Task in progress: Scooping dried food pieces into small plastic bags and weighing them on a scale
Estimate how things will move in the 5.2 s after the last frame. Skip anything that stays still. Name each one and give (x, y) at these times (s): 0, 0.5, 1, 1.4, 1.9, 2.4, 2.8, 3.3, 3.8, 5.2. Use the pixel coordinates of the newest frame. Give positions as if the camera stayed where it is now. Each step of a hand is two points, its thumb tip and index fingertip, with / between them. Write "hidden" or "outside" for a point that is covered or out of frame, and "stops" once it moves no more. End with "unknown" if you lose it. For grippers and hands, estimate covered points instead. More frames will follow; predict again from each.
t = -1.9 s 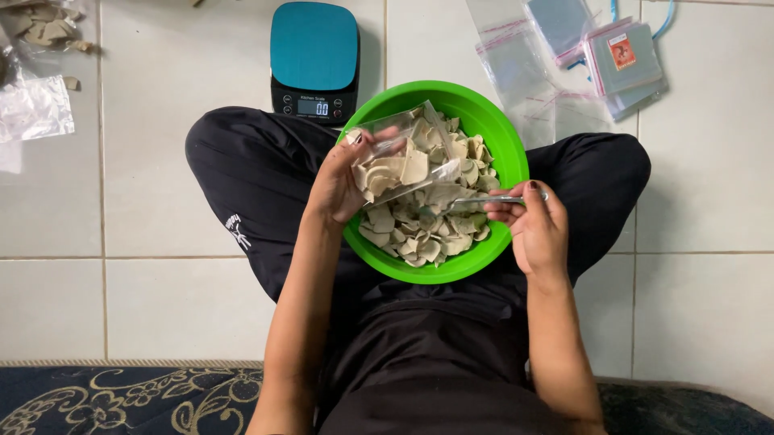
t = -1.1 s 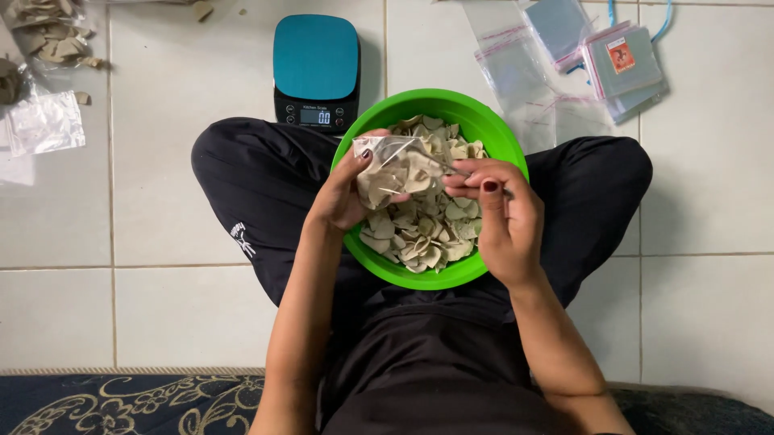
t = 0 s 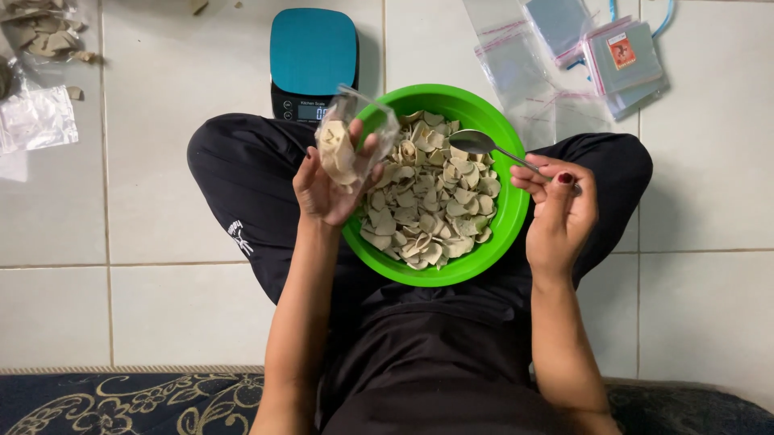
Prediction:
small clear plastic bag of dried chips: (352, 141) (355, 136) (360, 131) (365, 133) (370, 135) (393, 145) (393, 151) (365, 145) stops
metal spoon: (510, 156) (448, 146) (436, 180) (443, 193) (479, 195) (549, 164) (467, 158) (515, 173) (504, 196) (473, 198)
left hand: (310, 148)/(343, 119) (336, 148)/(344, 125) (339, 147)/(344, 112) (343, 149)/(347, 114) (348, 145)/(348, 116) (370, 159)/(365, 128) (367, 154)/(366, 126) (341, 153)/(346, 116) stops
right hand: (571, 177)/(549, 173) (487, 169)/(467, 173) (472, 174)/(457, 188) (477, 178)/(464, 190) (528, 181)/(512, 193) (625, 160)/(601, 174) (530, 187)/(504, 198) (562, 175)/(546, 179) (539, 182)/(526, 195) (518, 185)/(497, 192)

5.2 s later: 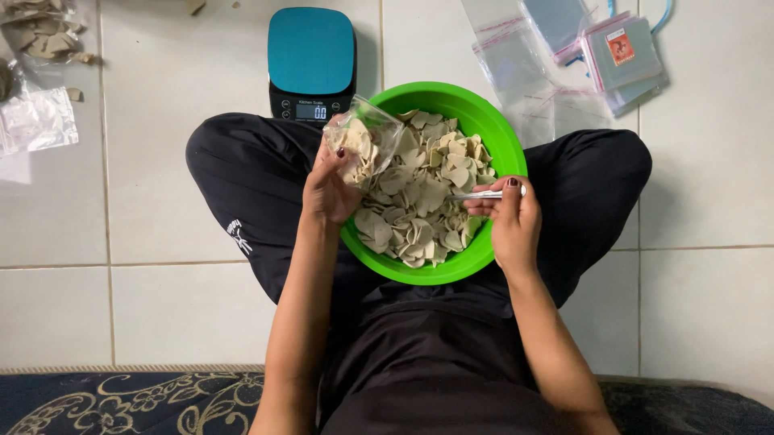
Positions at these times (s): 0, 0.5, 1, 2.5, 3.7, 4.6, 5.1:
small clear plastic bag of dried chips: (363, 144) (368, 145) (384, 145) (377, 145) (378, 143) (381, 144) (384, 145)
metal spoon: (472, 196) (467, 189) (531, 155) (504, 148) (443, 185) (487, 181) (518, 173)
left hand: (343, 152)/(342, 118) (348, 151)/(347, 116) (358, 159)/(354, 119) (348, 156)/(349, 114) (352, 150)/(351, 112) stops
right hand: (517, 183)/(496, 189) (523, 177)/(502, 184) (617, 150)/(586, 154) (574, 173)/(545, 169) (484, 171)/(469, 181) (552, 164)/(530, 177) (595, 160)/(568, 171)

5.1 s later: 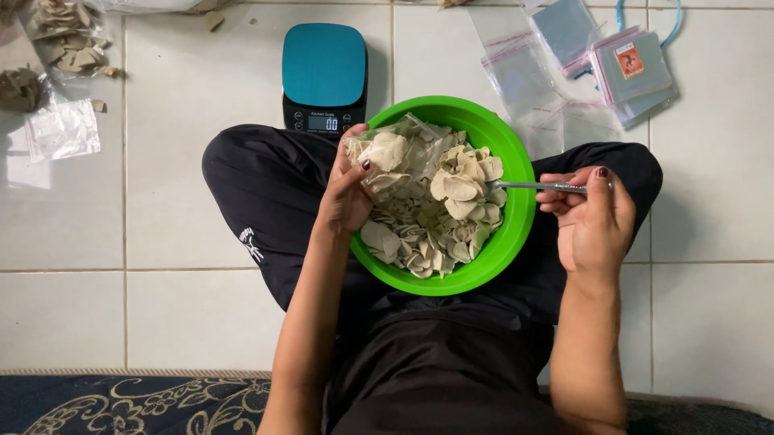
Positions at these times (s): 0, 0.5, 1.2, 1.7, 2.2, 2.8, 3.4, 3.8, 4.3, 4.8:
small clear plastic bag of dried chips: (394, 156) (395, 168) (395, 165) (394, 163) (394, 163) (398, 167) (399, 171) (400, 171) (404, 172) (405, 175)
metal spoon: (526, 185) (495, 166) (507, 166) (516, 165) (534, 174) (524, 172) (509, 169) (519, 172) (548, 170) (503, 173)
left hand: (368, 162)/(364, 125) (384, 175)/(378, 128) (381, 170)/(376, 128) (379, 168)/(374, 126) (375, 166)/(371, 125) (380, 174)/(375, 130) (385, 174)/(380, 131) (383, 174)/(379, 132) (387, 179)/(382, 134) (383, 180)/(380, 136)
right hand: (604, 172)/(577, 183) (567, 158)/(539, 171) (583, 160)/(553, 169) (589, 161)/(560, 171) (607, 167)/(579, 176) (618, 193)/(583, 190) (593, 151)/(565, 160) (612, 153)/(580, 162) (652, 166)/(614, 168) (589, 182)/(555, 181)

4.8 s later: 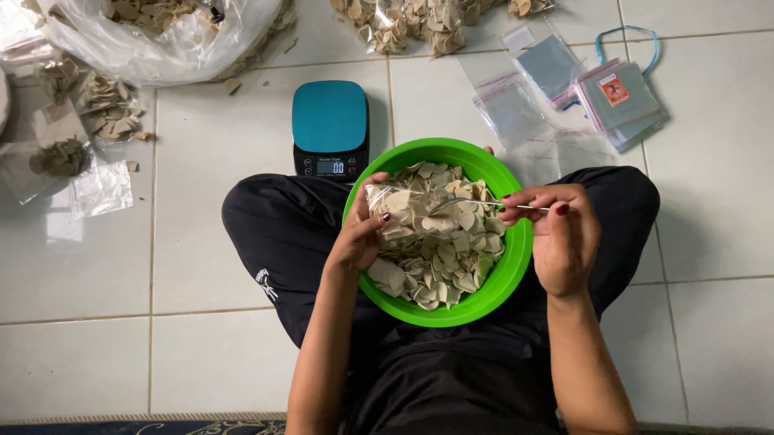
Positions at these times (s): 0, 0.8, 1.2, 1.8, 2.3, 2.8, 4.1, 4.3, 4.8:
small clear plastic bag of dried chips: (405, 209) (376, 202) (316, 177) (302, 116) (320, 108) (331, 112) stops
metal spoon: (490, 203) (535, 206) (521, 192) (523, 174) (522, 174) (520, 169) (509, 192) stops
left hand: (384, 215)/(380, 175) (344, 212)/(361, 167) (295, 169)/(303, 142) (282, 103)/(286, 99) (297, 103)/(299, 106) (304, 114)/(303, 120) (311, 99)/(300, 95) (317, 96)/(313, 99) (305, 109)/(306, 107)
right hand: (568, 207)/(540, 206) (636, 195)/(602, 199) (598, 173)/(575, 181) (592, 153)/(571, 162) (587, 155)/(569, 164) (585, 149)/(567, 159) (555, 152)/(543, 166) stops

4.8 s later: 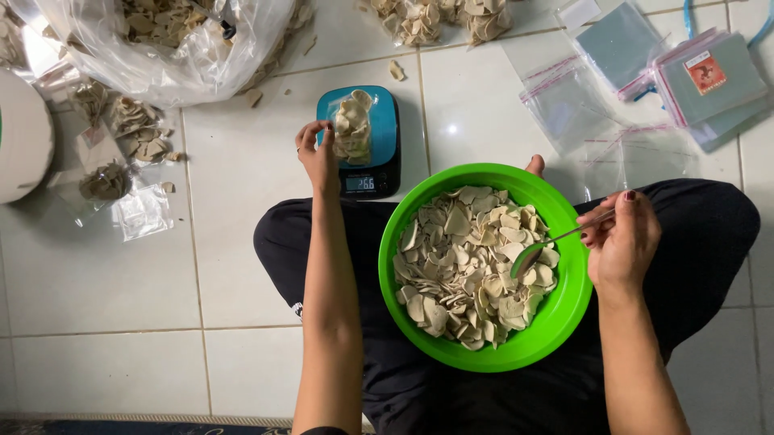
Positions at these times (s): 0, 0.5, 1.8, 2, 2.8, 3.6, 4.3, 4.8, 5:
small clear plastic bag of dried chips: (352, 126) (336, 128) (455, 250) (459, 272) (480, 285) (470, 271) (464, 278) (445, 253) (425, 244)
metal spoon: (564, 236) (566, 237) (600, 291) (566, 284) (543, 279) (606, 284) (519, 335) (588, 296) (610, 285)
left hand: (329, 128)/(330, 125) (315, 146)/(310, 144) (434, 253)/(429, 213) (444, 266)/(436, 209) (471, 296)/(453, 219) (452, 288)/(437, 220) (426, 284)/(422, 211) (417, 252)/(416, 223) (392, 226)/(394, 222)
right hand: (627, 192)/(608, 204) (634, 195)/(611, 207) (756, 332)/(684, 308) (678, 304)/(627, 294) (612, 266)/(583, 271) (737, 292)/(686, 286) (592, 402)/(559, 363) (718, 363)/(676, 334) (740, 342)/(698, 317)

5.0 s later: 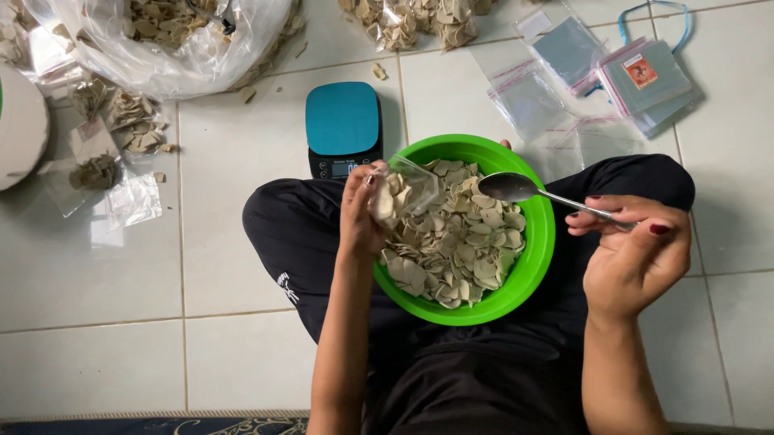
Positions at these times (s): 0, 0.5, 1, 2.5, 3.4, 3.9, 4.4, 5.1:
small clear plastic bag of dried chips: (402, 193) (329, 127) (334, 119) (335, 126) (352, 98) (391, 61) (395, 47) (404, 25)
metal spoon: (556, 198) (543, 210) (551, 221) (524, 220) stops
left hand: (373, 179)/(374, 176) (299, 128)/(302, 133) (314, 124)/(313, 128) (324, 168)/(317, 172) (331, 93)/(332, 95) (371, 55)/(375, 52) (374, 43)/(374, 47) (384, 19)/(385, 19)
right hand: (656, 219)/(628, 217) (612, 210)/(592, 214) (606, 216)/(589, 221) (576, 216)/(558, 223) (570, 219)/(551, 223) stops

